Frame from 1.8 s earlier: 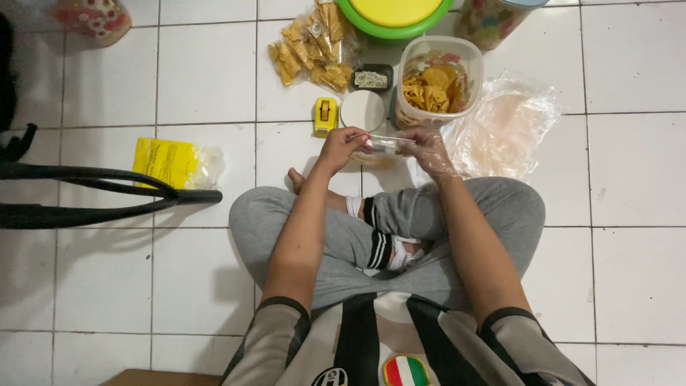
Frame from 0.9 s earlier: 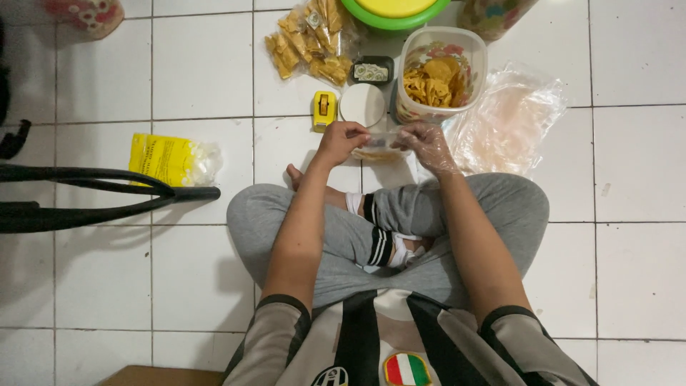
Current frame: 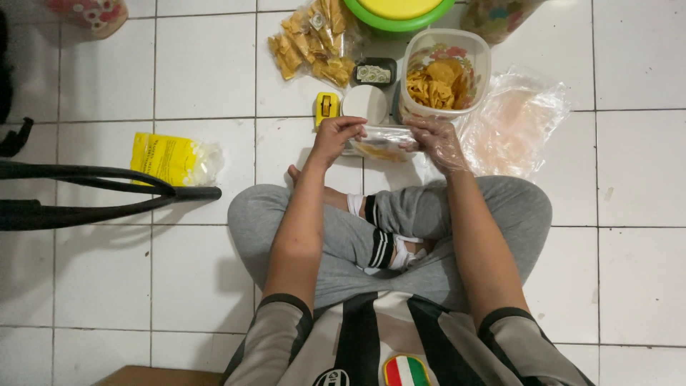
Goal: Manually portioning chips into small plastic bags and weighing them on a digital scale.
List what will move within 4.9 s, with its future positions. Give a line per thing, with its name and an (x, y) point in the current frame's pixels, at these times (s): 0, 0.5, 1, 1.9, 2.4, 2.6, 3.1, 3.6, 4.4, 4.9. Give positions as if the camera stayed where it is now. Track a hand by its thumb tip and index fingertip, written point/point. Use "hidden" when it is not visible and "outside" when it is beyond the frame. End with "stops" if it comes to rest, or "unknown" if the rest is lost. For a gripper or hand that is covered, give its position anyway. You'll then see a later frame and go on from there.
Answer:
left hand: (361, 129)/(365, 121) (363, 130)/(363, 124) (362, 131)/(363, 123) (372, 148)/(374, 144) (366, 130)/(371, 122) (363, 129)/(370, 123) (366, 135)/(369, 127) (359, 130)/(368, 124) (361, 128)/(365, 122) (362, 136)/(367, 127)
right hand: (411, 129)/(408, 120) (407, 136)/(409, 123) (410, 133)/(408, 125) (400, 146)/(399, 142) (412, 131)/(409, 124) (413, 132)/(410, 126) (411, 133)/(411, 119) (413, 131)/(412, 126) (411, 131)/(408, 126) (407, 137)/(410, 124)

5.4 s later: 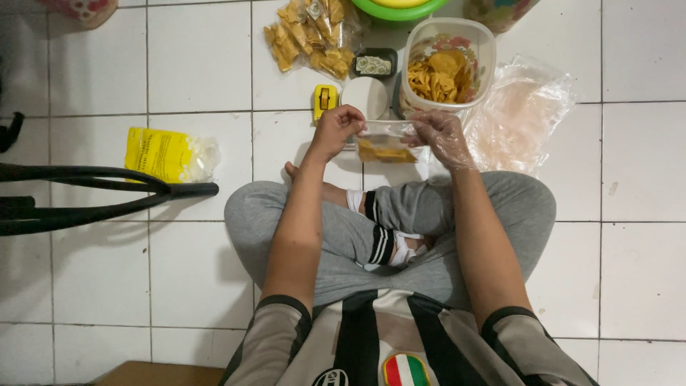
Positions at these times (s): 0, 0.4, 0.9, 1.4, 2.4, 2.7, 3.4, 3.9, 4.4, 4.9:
small clear bag of chips: (386, 144) (384, 135) (385, 137) (385, 145) (387, 146) (386, 139) (385, 154) (378, 157) (377, 154) (359, 166)
left hand: (365, 126)/(366, 119) (357, 124)/(362, 119) (363, 130)/(371, 122) (367, 128)/(374, 119) (368, 125)/(373, 119) (363, 123)/(371, 119) (374, 145)/(376, 141) (370, 144)/(372, 140) (367, 140)/(370, 132) (344, 129)/(337, 117)
right hand: (417, 124)/(413, 118) (416, 129)/(415, 118) (409, 129)/(412, 118) (412, 128)/(411, 122) (417, 126)/(417, 119) (414, 128)/(416, 119) (402, 153)/(399, 145) (394, 153)/(391, 148) (395, 148)/(391, 143) (367, 156)/(357, 138)

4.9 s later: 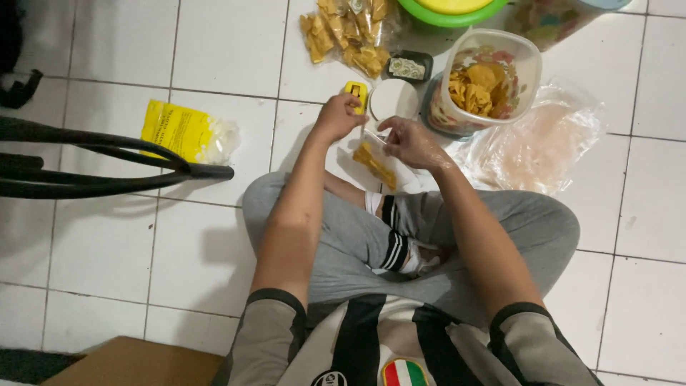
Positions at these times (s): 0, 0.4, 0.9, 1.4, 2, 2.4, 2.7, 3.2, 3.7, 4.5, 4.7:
small clear bag of chips: (377, 161) (379, 157) (339, 144) (327, 125) (327, 122) (327, 121) (327, 121) (327, 123) (327, 125) (321, 122) (321, 122)
yellow tape dispenser: (356, 96) (344, 94) (327, 89) (310, 84) (314, 86) (316, 88) (314, 86) (316, 91) (316, 93) (308, 95) (308, 95)
left hand: (365, 121)/(359, 107) (355, 114)/(329, 99) (311, 103)/(312, 86) (314, 96)/(313, 95) (313, 93)/(313, 95) (308, 88)/(313, 90) (315, 87)/(313, 91) (308, 97)/(314, 98) (309, 97)/(313, 99) (300, 100)/(304, 102) (298, 101)/(302, 102)
right hand: (388, 152)/(380, 132) (386, 161)/(380, 153) (344, 139)/(340, 137) (323, 97)/(325, 106) (322, 101)/(330, 105) (327, 105)/(329, 103) (327, 102)/(330, 104) (326, 105)/(331, 106) (326, 108)/(331, 110) (322, 99)/(321, 96) (322, 99)/(320, 98)

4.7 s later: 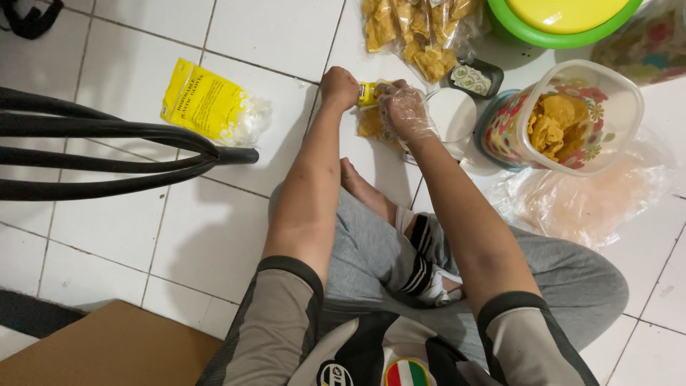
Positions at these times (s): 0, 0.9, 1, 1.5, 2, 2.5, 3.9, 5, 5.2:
small clear bag of chips: (375, 124) (376, 124) (376, 124) (393, 122) (460, 175) (468, 176) (468, 162) (465, 182) (462, 183)
yellow tape dispenser: (371, 93) (370, 91) (370, 90) (386, 88) stops
left hand: (350, 90)/(355, 92) (349, 89)/(353, 90) (350, 90)/(353, 92) (376, 48)/(375, 36) (454, 160)/(461, 152) (453, 160)/(459, 155) (465, 150)/(446, 133) (457, 165)/(461, 159) (453, 165)/(457, 161)
right hand: (384, 100)/(381, 97) (381, 104)/(382, 104) (380, 105)/(382, 104) (400, 108)/(397, 108) (467, 166)/(464, 157) (478, 182)/(479, 172) (481, 164)/(482, 153) (488, 178)/(491, 165) (487, 179)/(488, 166)

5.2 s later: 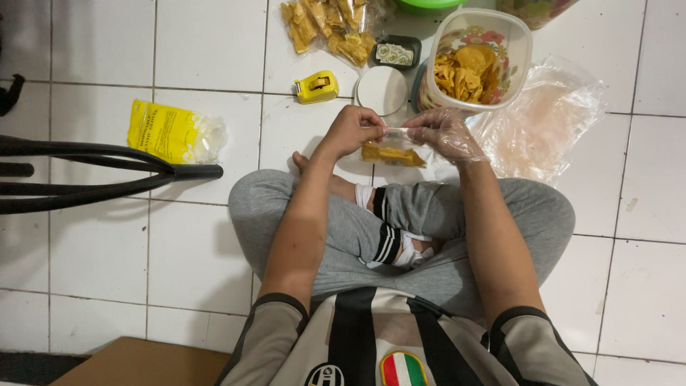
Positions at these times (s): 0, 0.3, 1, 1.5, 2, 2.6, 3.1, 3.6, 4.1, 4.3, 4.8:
small clear bag of chips: (393, 148) (393, 145) (389, 141) (392, 144) (388, 152) (376, 146) (384, 140) (381, 139) (387, 145) (382, 152) (384, 146)
left hand: (381, 134)/(384, 131) (384, 131)/(388, 129) (383, 129)/(386, 127) (388, 135)/(394, 135) (377, 134)/(381, 138) (363, 130)/(369, 132) (376, 131)/(375, 137) (377, 127)/(374, 133) (380, 138)/(381, 143) (374, 135)/(377, 141) (372, 132)/(377, 136)
right hand: (411, 138)/(410, 126) (410, 132)/(410, 119) (403, 135)/(397, 127) (397, 141)/(397, 134) (398, 142)/(394, 140) (412, 140)/(411, 140) (405, 137)/(406, 126) (401, 138)/(400, 133) (399, 143)/(399, 138) (404, 144)/(401, 139) (405, 143)/(404, 136)

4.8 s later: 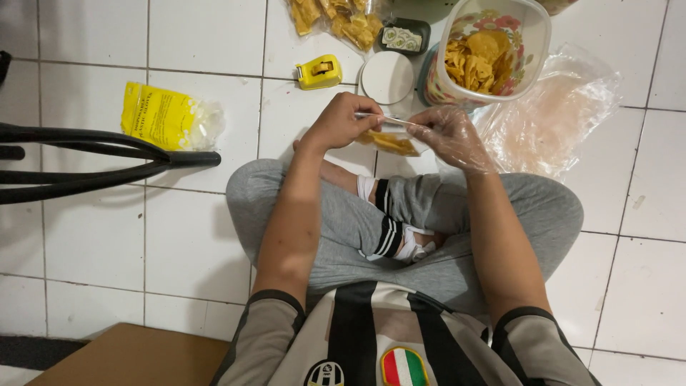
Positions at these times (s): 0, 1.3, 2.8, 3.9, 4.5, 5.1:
small clear bag of chips: (390, 136) (317, 26) outside outside stops
empty clear plastic bag: hidden hidden hidden (531, 109) (526, 124) (523, 130)
left hand: (377, 121)/(382, 125) (296, 44)/(295, 48) (315, 56)/(311, 60) (489, 144)/(484, 128) (499, 133)/(484, 137) (481, 148)/(478, 154)
right hand: (411, 133)/(410, 126) (344, 23)/(344, 28) outside (503, 150)/(530, 103) (495, 141)/(496, 141) (574, 115)/(575, 110)

